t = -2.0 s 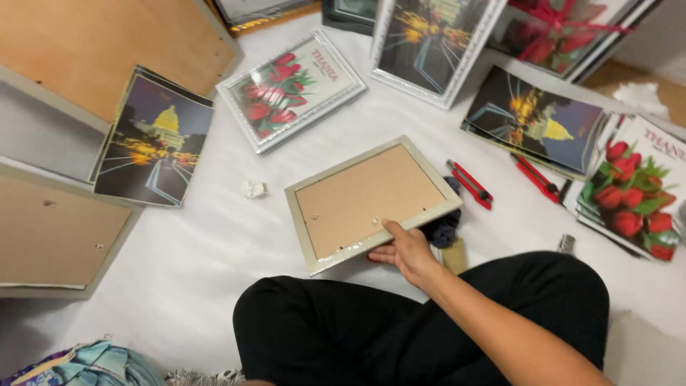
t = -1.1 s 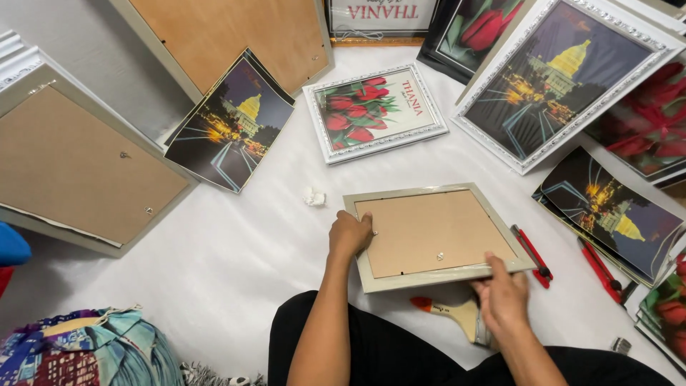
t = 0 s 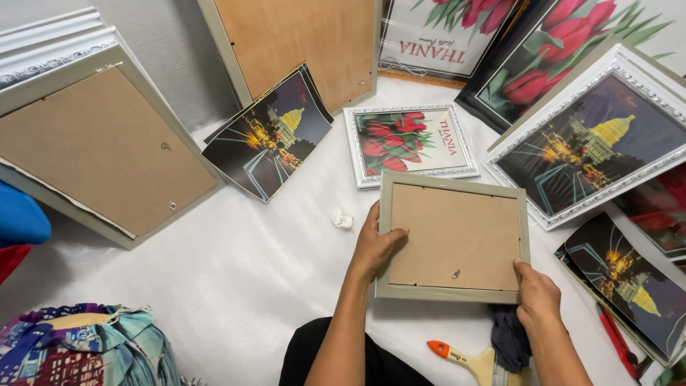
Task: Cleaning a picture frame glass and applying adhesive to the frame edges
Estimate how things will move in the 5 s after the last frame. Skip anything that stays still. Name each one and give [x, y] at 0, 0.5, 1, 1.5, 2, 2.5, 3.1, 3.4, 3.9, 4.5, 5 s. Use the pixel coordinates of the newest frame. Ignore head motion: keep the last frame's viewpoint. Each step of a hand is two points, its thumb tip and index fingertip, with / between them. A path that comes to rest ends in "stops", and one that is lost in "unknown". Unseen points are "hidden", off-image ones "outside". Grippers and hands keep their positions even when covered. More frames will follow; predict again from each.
small picture frame with beige border and brown back: [452, 239] [456, 224] [437, 207] [433, 196] [417, 129] [406, 130] [406, 129] [400, 126] [399, 129] [405, 135] [405, 135]
white ornate picture frame with beige back: [593, 139] [593, 139] [593, 139] [593, 139] [593, 139] [593, 139] [593, 139] [593, 139] [593, 139] [588, 129] [582, 129]
left hand: [402, 234]/[387, 202] [394, 231]/[381, 196] [387, 222]/[358, 195] [370, 204]/[359, 200] [368, 201]/[368, 202] [376, 202]/[376, 203] [382, 202]/[383, 201] [383, 203]/[383, 202] [383, 205]/[378, 202] [428, 253]/[410, 236] [425, 249]/[404, 231]
right hand: [522, 261]/[521, 270] [552, 272]/[540, 272] [451, 243]/[451, 233] [452, 222]/[453, 209] [426, 156]/[431, 146] [414, 152]/[417, 146] [414, 148]/[417, 145] [410, 148]/[413, 157] [422, 153]/[436, 162] [610, 132]/[655, 103] [605, 133]/[661, 91]

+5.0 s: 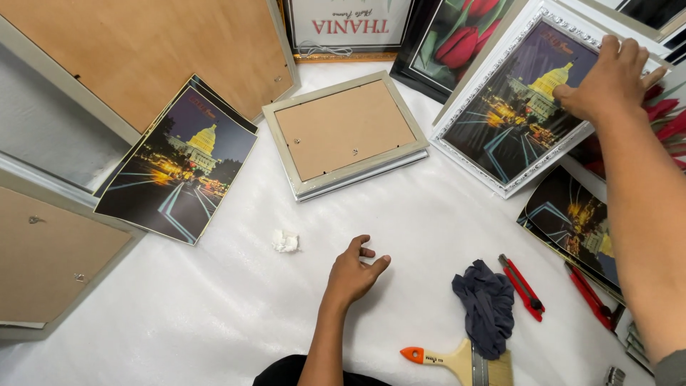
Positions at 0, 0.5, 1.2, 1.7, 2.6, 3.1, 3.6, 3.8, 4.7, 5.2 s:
white ornate picture frame with beige back: [536, 96] [538, 112] [565, 252] [471, 301] [395, 269] [399, 264] [385, 277] [388, 278] [397, 284] [402, 289]
brown backing board: hidden hidden hidden [453, 269] [382, 264] [390, 257] [376, 258] [379, 255] [385, 253] [390, 257]
dark blue cloth: [485, 306] [485, 306] [485, 306] [485, 306] [485, 306] [485, 306] [485, 306] [477, 347] outside outside
left hand: [388, 260]/[366, 241] [381, 260]/[359, 239] [335, 228]/[389, 256] [344, 266]/[338, 234] [321, 264]/[301, 261] [322, 266]/[305, 258] [324, 282]/[298, 262] [322, 295]/[294, 278] [319, 288]/[300, 277] [316, 291]/[308, 277]
right hand: [565, 92]/[617, 35] [587, 76]/[615, 61] [655, 218]/[653, 206] [562, 274]/[571, 239] [458, 272]/[458, 246] [466, 259]/[468, 234] [449, 299]/[465, 268] [452, 296]/[462, 270] [461, 288]/[465, 272] [463, 292]/[469, 277]

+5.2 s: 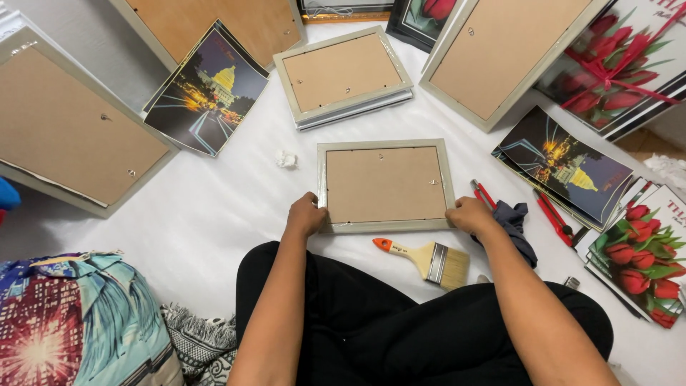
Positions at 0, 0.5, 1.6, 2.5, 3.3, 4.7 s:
red utility knife: [483, 195] [483, 195] [483, 195] [482, 148] [457, 158] [451, 157]
left hand: [322, 210]/[316, 203] [326, 214]/[315, 202] [333, 212]/[317, 205] [333, 212]/[317, 206] [349, 228]/[311, 186] [349, 217]/[313, 178]
right hand: [447, 215]/[455, 208] [440, 219]/[453, 211] [446, 218]/[456, 211] [489, 140]/[495, 131] [460, 159]/[465, 165] [459, 168]/[460, 161]

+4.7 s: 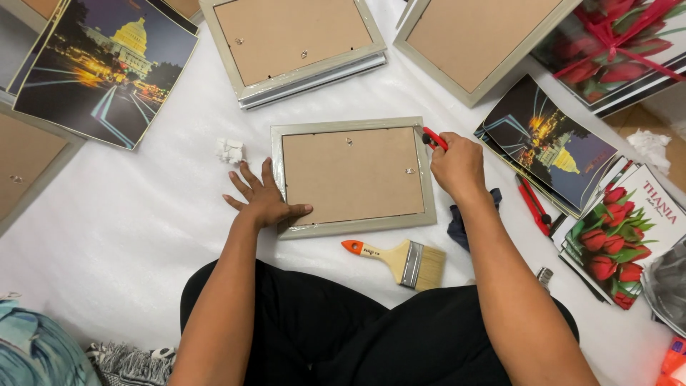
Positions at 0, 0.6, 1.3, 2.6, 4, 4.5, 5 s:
red utility knife: [433, 139] [432, 154] [434, 204] [257, 169] [229, 252] [279, 236] [385, 221]
left hand: [311, 207]/[265, 158] [312, 206]/[266, 158] [289, 178]/[252, 154] [291, 179]/[281, 185] [297, 202]/[285, 191] [297, 203]/[285, 193] [301, 202]/[285, 200]
right hand: [440, 150]/[441, 139] [440, 166]/[434, 151] [445, 208]/[438, 192] [307, 166]/[308, 150] [346, 220]/[325, 215] [374, 213]/[357, 209] [466, 203]/[442, 200]

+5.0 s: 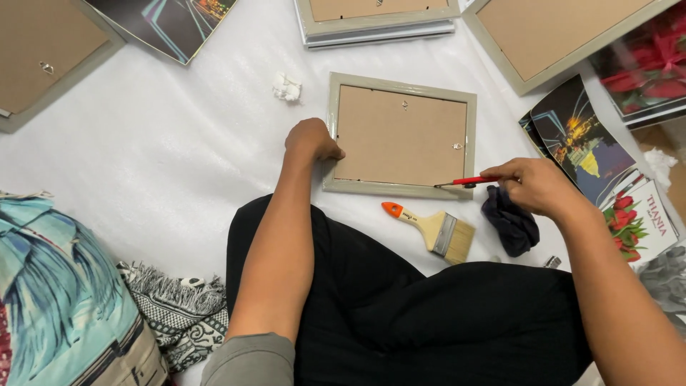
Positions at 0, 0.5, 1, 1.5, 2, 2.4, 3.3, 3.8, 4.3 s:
red utility knife: [472, 181] [531, 149] [524, 142] [531, 151] [518, 151] stops
left hand: [339, 158]/[322, 153] [339, 138]/[318, 142] [341, 140]/[321, 137] [340, 139]/[321, 137] [337, 141]/[319, 138] [334, 143]/[317, 141] [334, 139]/[316, 141] [329, 134]/[315, 141] [329, 135]/[316, 141]
right hand: [516, 185]/[488, 178] [532, 141]/[523, 149] [504, 143]/[505, 174] [513, 155]/[504, 173] [507, 167]/[503, 161] [463, 152]/[469, 153] [456, 157]/[458, 161] stops

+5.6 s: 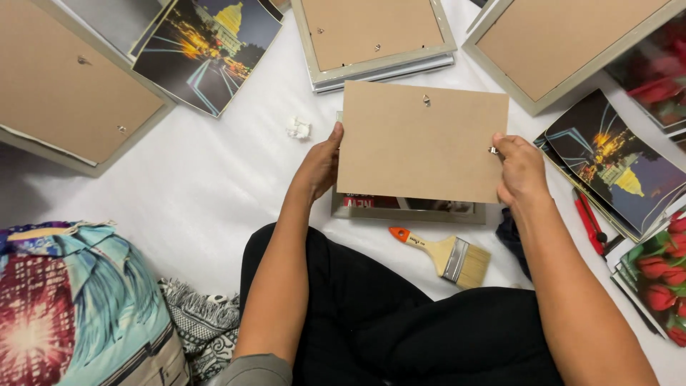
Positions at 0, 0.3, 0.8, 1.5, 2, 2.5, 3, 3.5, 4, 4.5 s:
white ornate picture frame with beige back: [409, 177] [409, 177] [409, 177] [411, 164] [406, 168] [409, 161] [409, 161] [408, 158] [410, 159] [417, 154]
brown backing board: [421, 143] [361, 138] [247, 167] [254, 171] stops
clear plastic film: hidden hidden [410, 164] [410, 164] [408, 167] [410, 164] [411, 214] [407, 244] stops
left hand: [338, 123]/[352, 140] [273, 150]/[276, 141] [193, 200]/[188, 196] [350, 159]/[345, 144] [363, 151]/[356, 134] [369, 164]/[372, 159] [365, 214]/[375, 199] [346, 174]/[333, 165] [352, 161]/[333, 156] [346, 153]/[335, 150]
right hand: [503, 135]/[498, 139] [490, 141]/[474, 130] [481, 199]/[482, 185] [467, 178]/[472, 168] [456, 170]/[463, 153] [453, 170]/[450, 168] [469, 195]/[449, 187] [474, 185]/[482, 182] [464, 183]/[473, 183] [469, 178]/[483, 180]

